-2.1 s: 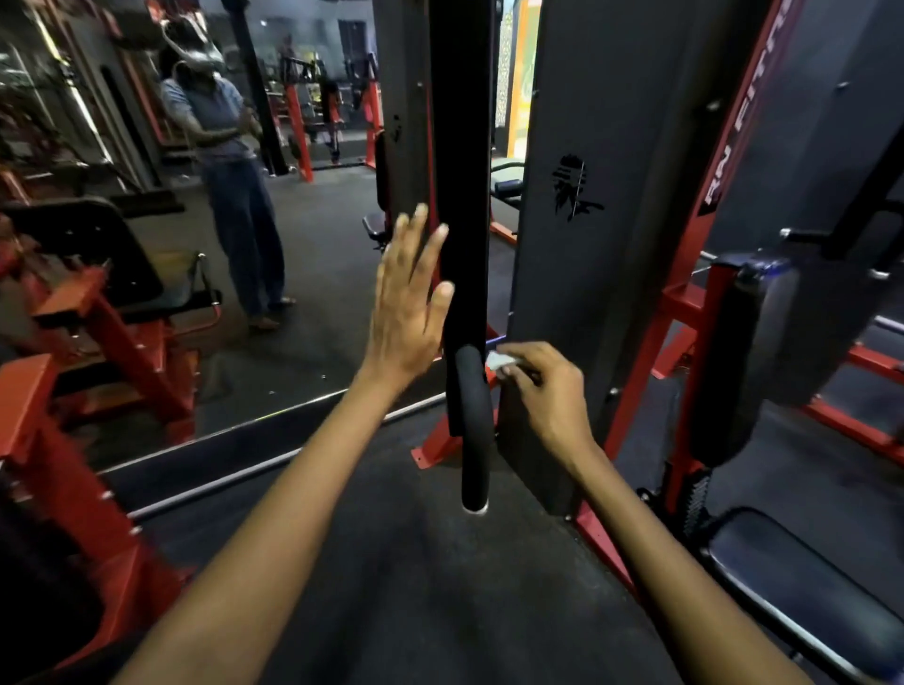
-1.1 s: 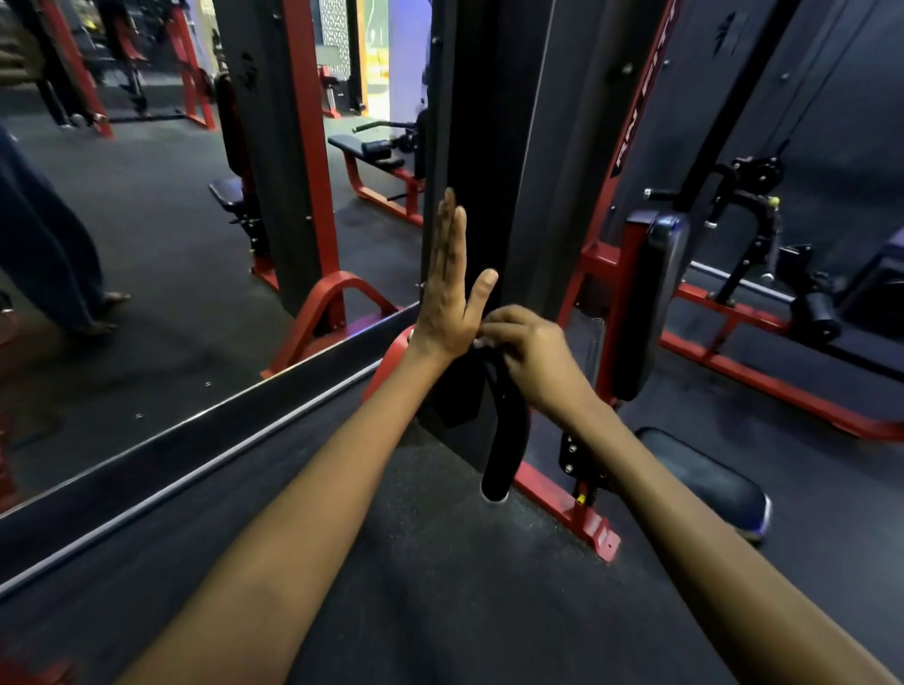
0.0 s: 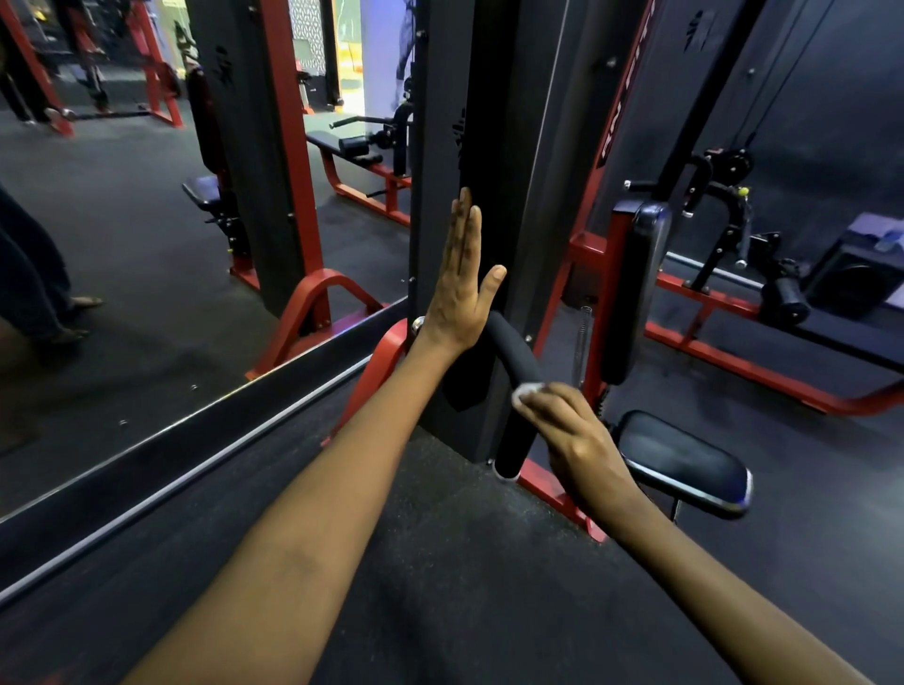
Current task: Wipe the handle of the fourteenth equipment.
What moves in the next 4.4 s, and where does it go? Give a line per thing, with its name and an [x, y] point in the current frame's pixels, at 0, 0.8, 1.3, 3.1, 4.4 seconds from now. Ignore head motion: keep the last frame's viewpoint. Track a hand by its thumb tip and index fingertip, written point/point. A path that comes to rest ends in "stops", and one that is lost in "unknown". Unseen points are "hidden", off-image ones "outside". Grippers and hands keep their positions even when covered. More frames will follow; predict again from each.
small crumpled white wipe: [525, 394] [494, 321] [504, 353] [532, 456] [507, 341]
left hand: [501, 256]/[471, 197] [492, 256]/[469, 202] [489, 287]/[458, 237] [506, 303]/[443, 277] [477, 290]/[457, 240]
right hand: [542, 412]/[524, 397] [517, 336]/[497, 320] [516, 370]/[511, 343] [530, 442]/[516, 429] [522, 370]/[510, 368]

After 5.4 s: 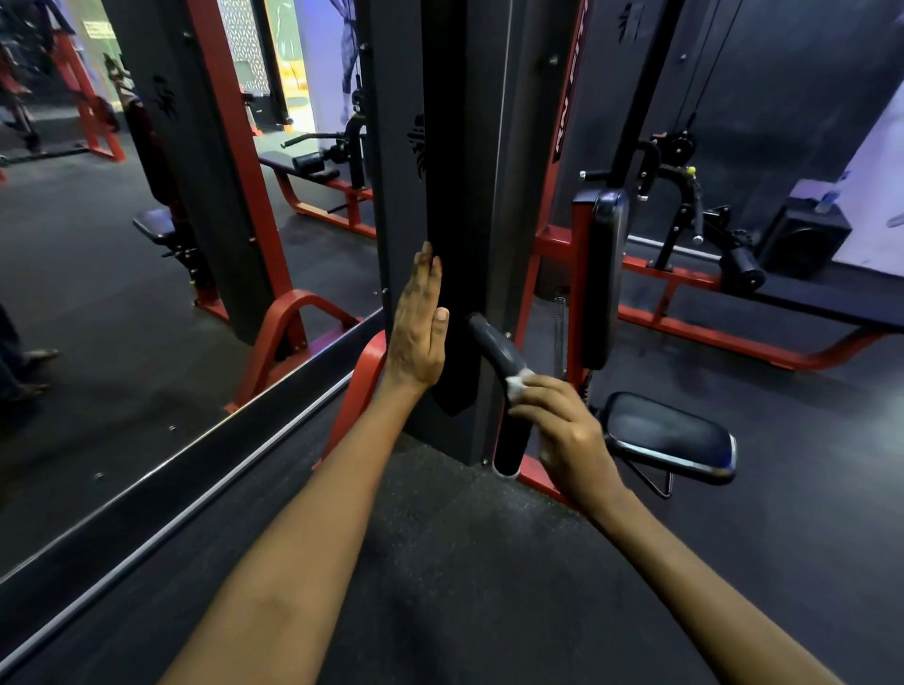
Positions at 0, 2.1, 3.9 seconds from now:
small crumpled white wipe: [517, 386] [501, 389] [486, 348]
right hand: [535, 399]/[517, 395] [516, 410]/[511, 389] [507, 388]/[488, 368]

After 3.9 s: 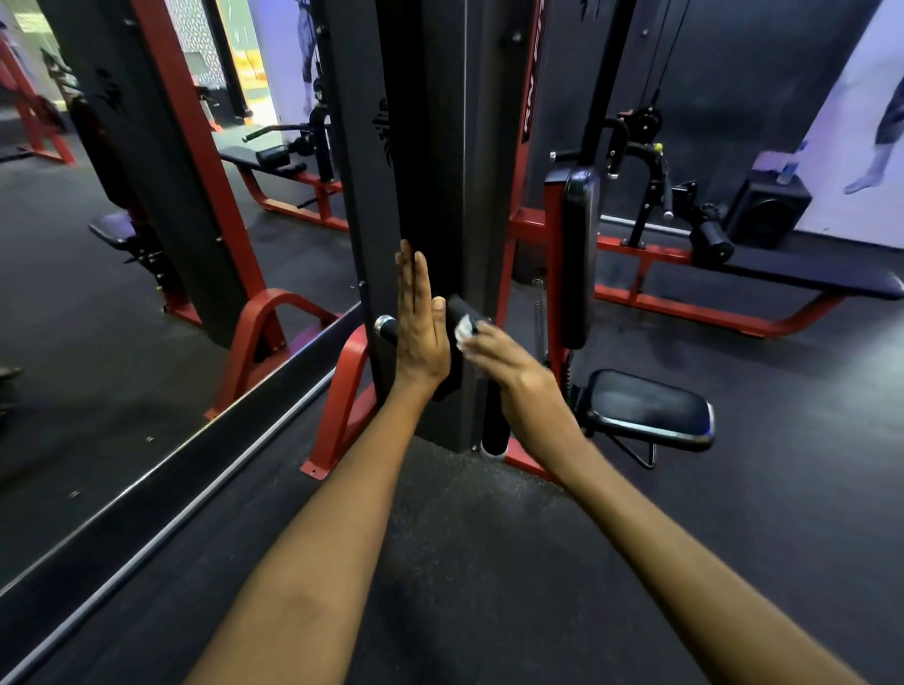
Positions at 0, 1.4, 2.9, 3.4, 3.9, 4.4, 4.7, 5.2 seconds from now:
small crumpled white wipe: [465, 332] [512, 448] [271, 339] [311, 276] [397, 267] [376, 331] [417, 314] [417, 342]
left hand: [427, 289]/[400, 251] [429, 297]/[410, 261] [224, 342]/[213, 323] [290, 277]/[295, 276] [391, 255]/[407, 242] [406, 234]/[436, 210] [416, 226]/[400, 166] [403, 285]/[400, 175]
right hand: [488, 371]/[469, 352] [524, 452]/[500, 435] [276, 330]/[272, 328] [315, 270]/[319, 275] [400, 269]/[403, 272] [364, 340]/[381, 329] [398, 322]/[418, 321] [392, 341]/[408, 347]

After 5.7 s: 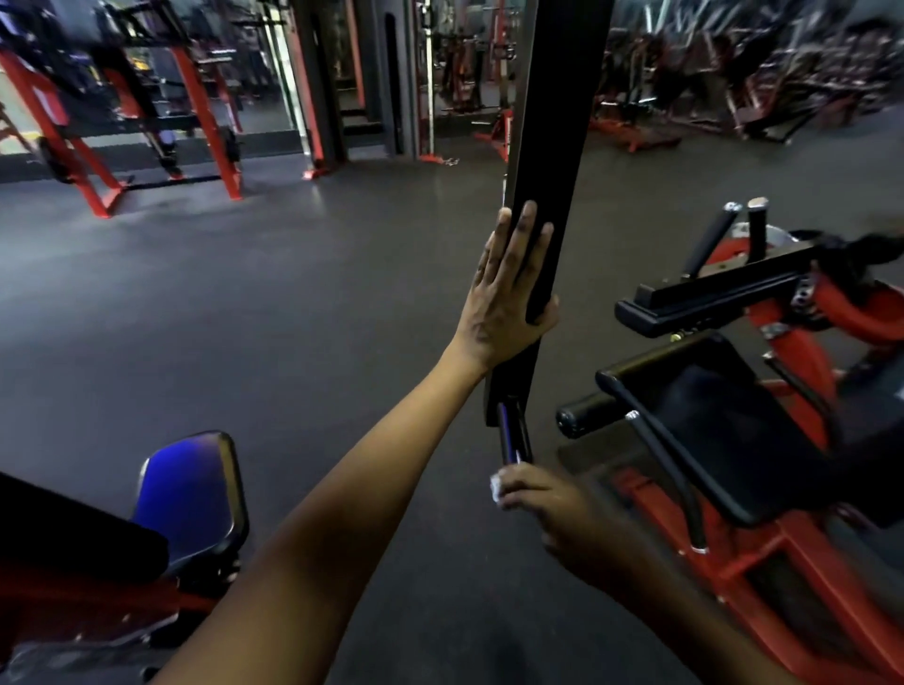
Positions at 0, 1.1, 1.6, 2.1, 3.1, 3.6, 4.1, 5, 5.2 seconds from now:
small crumpled white wipe: [497, 489] [502, 464] [552, 454] [529, 446] [485, 433] [537, 504] [507, 415] hidden hidden
left hand: [547, 290]/[543, 224] [552, 281]/[528, 224] [550, 284]/[530, 224] [549, 285]/[530, 223] [539, 284]/[523, 225] [539, 286]/[528, 222] [534, 284]/[515, 225] stops
right hand: [532, 488]/[506, 489] [527, 421]/[499, 454] [546, 424]/[537, 444] [469, 438]/[495, 446] [472, 405]/[474, 422] [534, 443]/[520, 467] [513, 422]/[507, 430] [503, 434]/[495, 430] [501, 480]/[486, 442]

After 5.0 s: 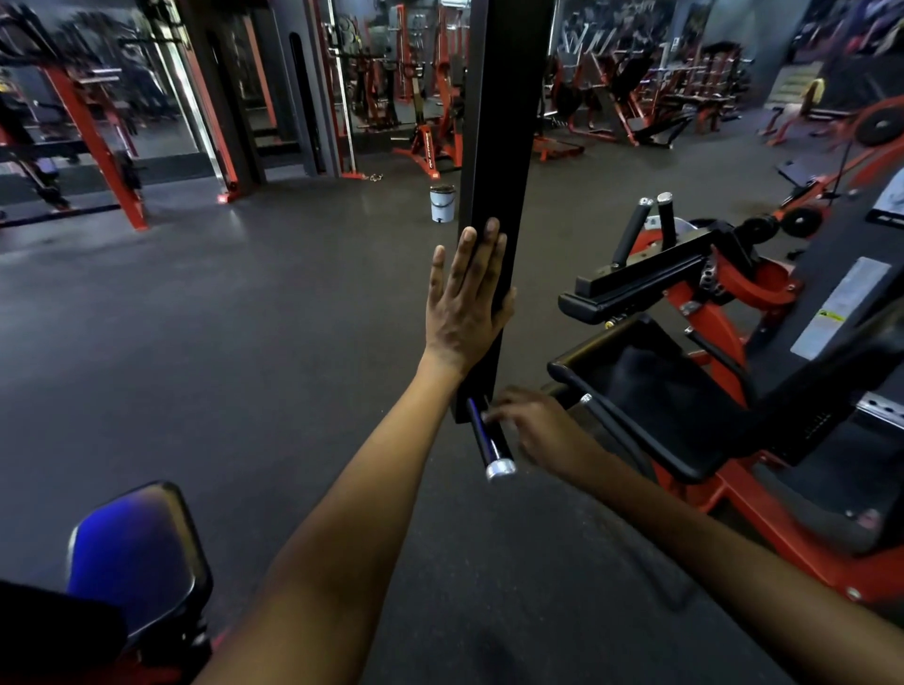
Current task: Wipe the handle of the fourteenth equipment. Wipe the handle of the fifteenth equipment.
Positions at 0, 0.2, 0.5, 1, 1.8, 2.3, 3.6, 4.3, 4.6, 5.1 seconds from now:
small crumpled white wipe: hidden hidden hidden [533, 427] [651, 337] [562, 254] [247, 188] outside outside outside
left hand: [507, 282]/[491, 228] [505, 284]/[491, 229] [504, 284]/[492, 231] [502, 285]/[492, 230] [616, 312]/[591, 294] [542, 254]/[521, 249] [231, 194]/[209, 196] outside outside outside
right hand: [491, 425]/[480, 424] [495, 470]/[474, 437] [499, 403]/[491, 410] [540, 429]/[534, 428] [662, 332]/[652, 332] [573, 244]/[564, 246] [247, 182]/[250, 186] outside outside outside

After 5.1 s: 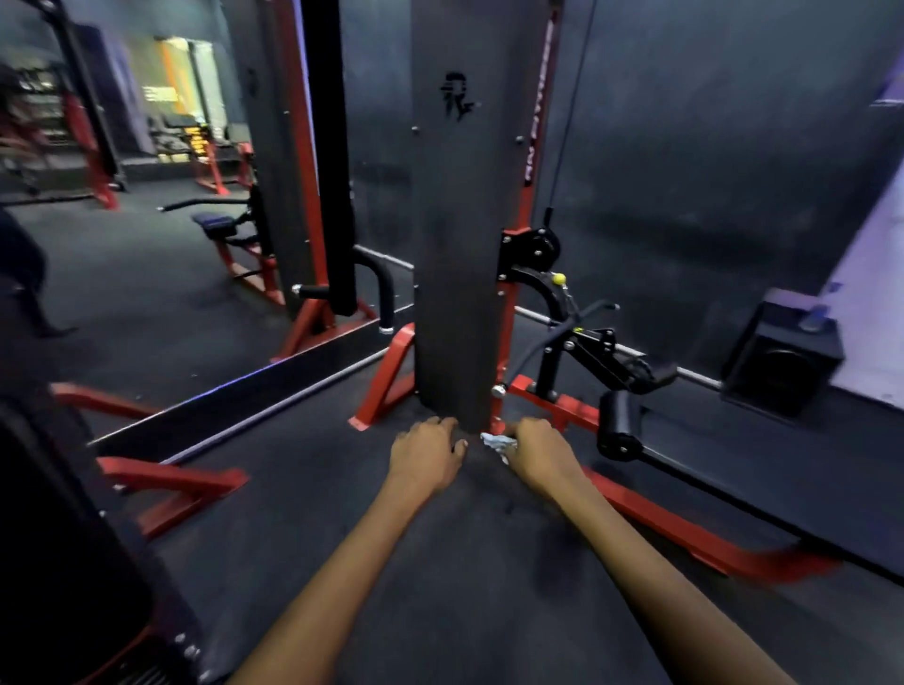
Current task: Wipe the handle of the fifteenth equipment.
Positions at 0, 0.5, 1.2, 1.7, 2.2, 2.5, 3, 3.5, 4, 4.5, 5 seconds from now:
small crumpled white wipe: [497, 443] [433, 335] [353, 242] [352, 246] [351, 251] [364, 250] [361, 236] [365, 251] [369, 266] [373, 281] [368, 252]
left hand: [464, 436]/[455, 417] [397, 326]/[386, 314] [354, 191]/[334, 153] [345, 195]/[330, 162] [346, 197]/[331, 164] [345, 197]/[330, 164] [344, 197]/[331, 167] [347, 220]/[333, 192] stops
right hand: [511, 443]/[506, 440] [441, 331]/[434, 332] [362, 249]/[353, 241] [361, 254]/[355, 246] [355, 256]/[353, 256] [364, 254]/[360, 252] [370, 251]/[360, 240] [361, 251]/[356, 246] [368, 251]/[362, 269] [377, 275]/[369, 278] [383, 261]/[374, 249]

